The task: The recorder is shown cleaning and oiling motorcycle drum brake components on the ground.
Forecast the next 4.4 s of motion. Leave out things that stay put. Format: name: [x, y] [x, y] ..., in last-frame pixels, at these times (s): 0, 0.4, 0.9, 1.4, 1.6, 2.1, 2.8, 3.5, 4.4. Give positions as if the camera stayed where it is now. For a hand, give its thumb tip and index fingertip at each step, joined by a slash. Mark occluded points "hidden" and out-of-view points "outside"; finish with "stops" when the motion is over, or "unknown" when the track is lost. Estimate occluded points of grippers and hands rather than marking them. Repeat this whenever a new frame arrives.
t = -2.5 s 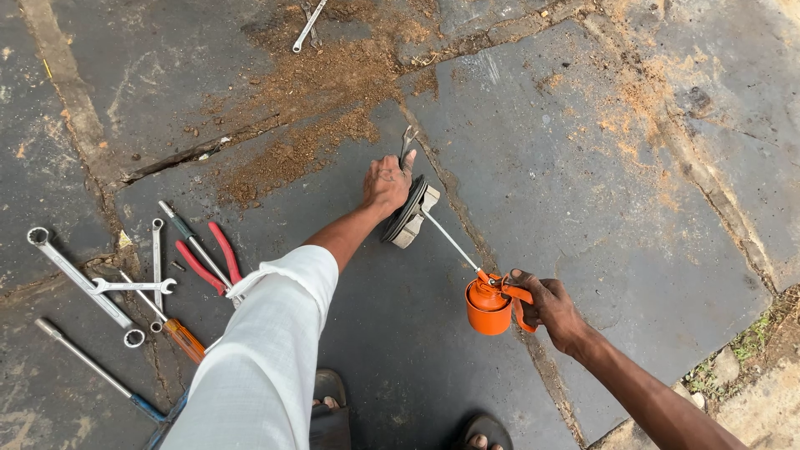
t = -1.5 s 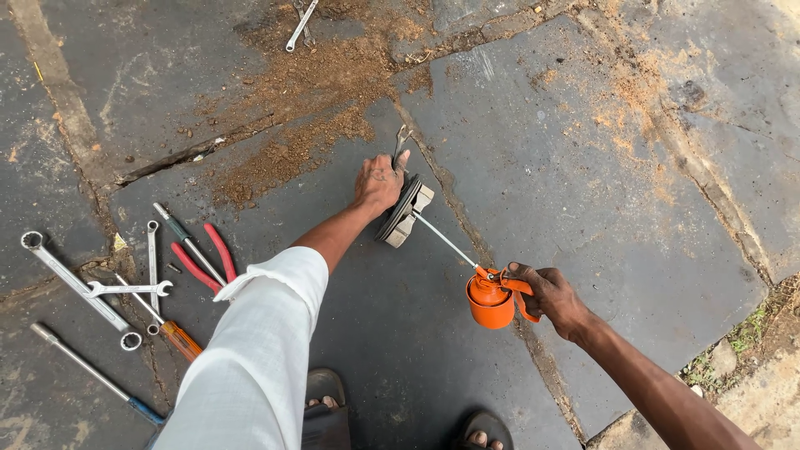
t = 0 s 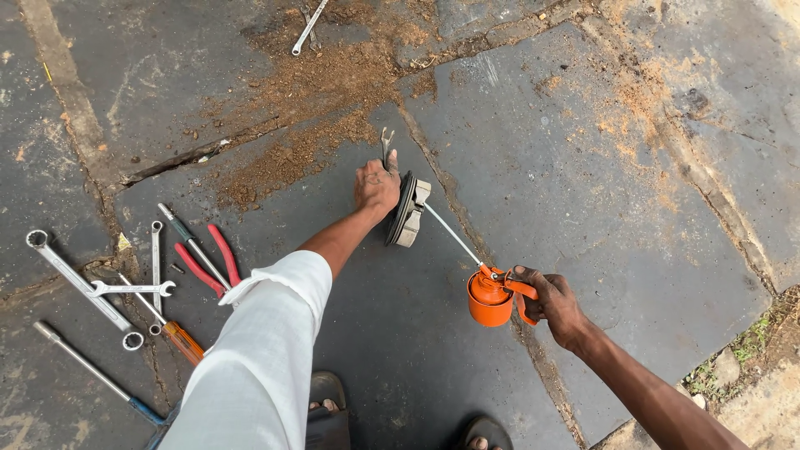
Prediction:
right hand: [519, 268]/[518, 295] [510, 261]/[514, 293] [508, 262]/[510, 292] stops

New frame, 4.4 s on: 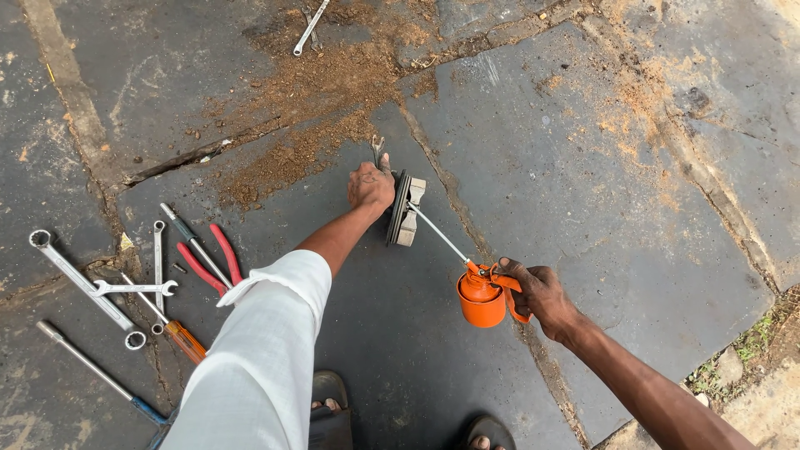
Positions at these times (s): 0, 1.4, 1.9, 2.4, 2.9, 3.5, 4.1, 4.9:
metal drum brake assembly with lever arm: [405, 209] [408, 206] [406, 206] [406, 206] [404, 204] [410, 209] [420, 218] [453, 223]
orange oil can with long spout: [481, 299] [483, 303] [482, 299] [480, 296] [480, 298] [494, 269] [497, 267] [499, 292]
left hand: [387, 155]/[383, 183] [389, 153]/[382, 177] [389, 152]/[382, 178] [389, 153]/[382, 177] [386, 150]/[378, 175] [394, 158]/[386, 173] [426, 168]/[413, 184] [438, 161]/[424, 190]
right hand: [504, 262]/[507, 292] [507, 265]/[507, 295] [506, 261]/[508, 291] [504, 259]/[504, 288] [504, 261]/[504, 289] [532, 250]/[525, 271] [534, 285]/[513, 286] [464, 232]/[474, 217]

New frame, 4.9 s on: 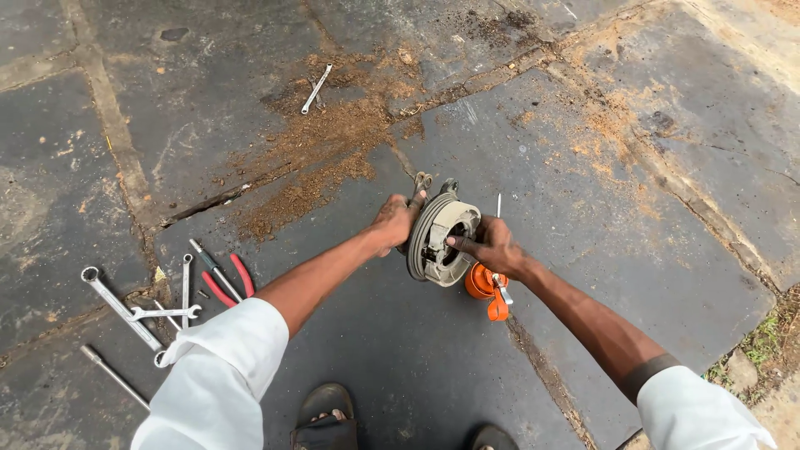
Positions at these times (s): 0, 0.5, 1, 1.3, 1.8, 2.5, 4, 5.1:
metal drum brake assembly with lever arm: [441, 239] [452, 231] [465, 243] [469, 237] [456, 241] [449, 243] [408, 233] [417, 234]
orange oil can with long spout: [486, 281] [486, 281] [486, 281] [486, 281] [486, 281] [486, 281] [479, 309] [481, 310]
left hand: [422, 186]/[413, 213] [427, 159]/[428, 191] [438, 172]/[436, 205] [440, 183]/[435, 214] [424, 177]/[423, 210] [430, 189]/[434, 216] [416, 186]/[389, 196] [420, 188]/[394, 201]
right hand: [451, 244]/[461, 234] [464, 241]/[461, 238] [476, 247]/[472, 250] [477, 237]/[480, 229] [465, 239]/[469, 248] [464, 243]/[474, 249] [517, 295]/[514, 323] [506, 295]/[505, 321]

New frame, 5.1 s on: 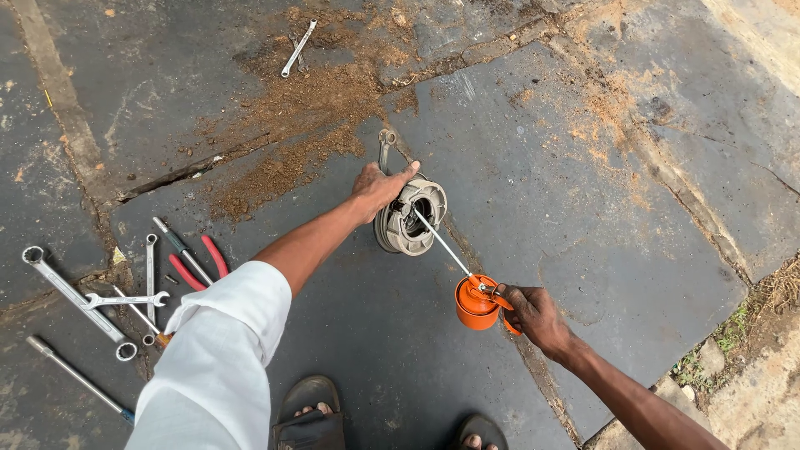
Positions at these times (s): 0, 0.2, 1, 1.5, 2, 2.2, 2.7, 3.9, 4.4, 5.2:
orange oil can with long spout: [478, 302] [480, 308] [485, 315] [486, 317] [488, 316] [488, 317] [485, 318] [483, 320] stops

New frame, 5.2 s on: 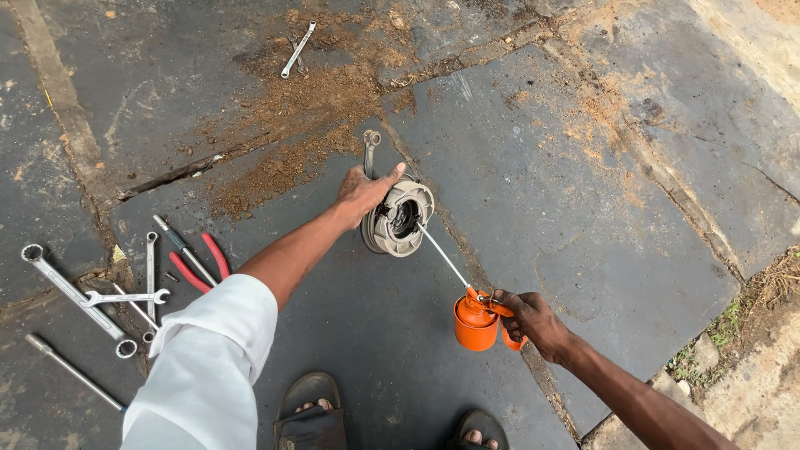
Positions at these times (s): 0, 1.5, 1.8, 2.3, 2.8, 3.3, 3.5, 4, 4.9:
orange oil can with long spout: [476, 321] [478, 319] [478, 325] [474, 327] [475, 322] [477, 319] [476, 320] [476, 323] [467, 308]

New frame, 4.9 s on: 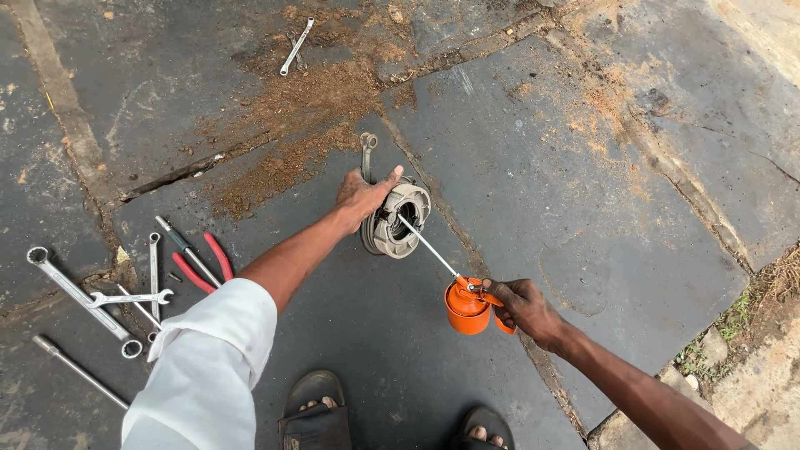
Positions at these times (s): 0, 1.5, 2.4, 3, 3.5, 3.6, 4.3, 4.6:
metal drum brake assembly with lever arm: [396, 217] [385, 238] stops
left hand: [401, 173]/[380, 187] [403, 207]/[362, 210] [401, 206]/[362, 208] [403, 201]/[365, 204] [404, 202]/[358, 200] [404, 203]/[356, 199] [403, 200]/[360, 202] [404, 201]/[363, 203]
right hand: [488, 283]/[499, 311] [486, 291]/[483, 310] [486, 290]/[494, 318] [487, 289]/[493, 316] [486, 289]/[496, 314] [485, 289]/[496, 315] [483, 291]/[496, 317] [479, 288]/[489, 316]

